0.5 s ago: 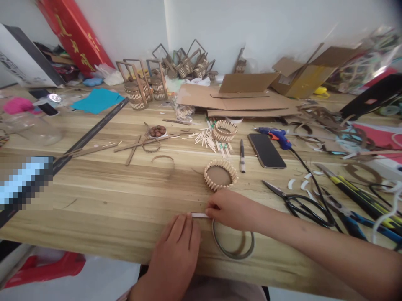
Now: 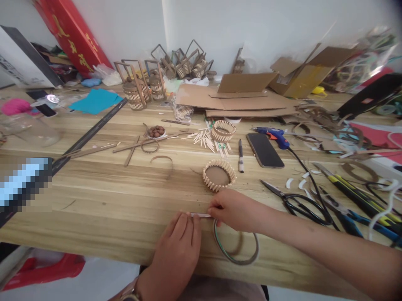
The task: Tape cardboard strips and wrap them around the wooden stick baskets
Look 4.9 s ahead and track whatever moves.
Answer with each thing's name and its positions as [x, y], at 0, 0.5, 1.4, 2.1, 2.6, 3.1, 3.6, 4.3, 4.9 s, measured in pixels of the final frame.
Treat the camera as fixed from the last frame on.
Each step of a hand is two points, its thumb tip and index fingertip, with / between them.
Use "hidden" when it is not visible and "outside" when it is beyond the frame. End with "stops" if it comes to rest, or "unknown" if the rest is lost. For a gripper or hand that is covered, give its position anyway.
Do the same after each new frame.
roll of white double-sided tape: [236, 240] [241, 242] [242, 242] [244, 249] [259, 251] [275, 254] [294, 257] [271, 254] [252, 249]
long brown cardboard strip: [204, 217] [206, 217] [207, 216] [211, 222] [235, 216] [227, 217] [221, 227] [215, 221] [212, 221]
left hand: [190, 232]/[197, 218] [191, 231]/[197, 218] [193, 231]/[199, 216] [197, 220]/[203, 227] [201, 224]/[199, 229] [196, 220]/[193, 228] [189, 218]/[196, 225] [200, 239]/[210, 225] [202, 239]/[213, 227]
right hand: [212, 210]/[217, 227] [216, 213]/[220, 227] [215, 212]/[217, 220] [216, 218]/[217, 226] [222, 233]/[221, 243] unknown

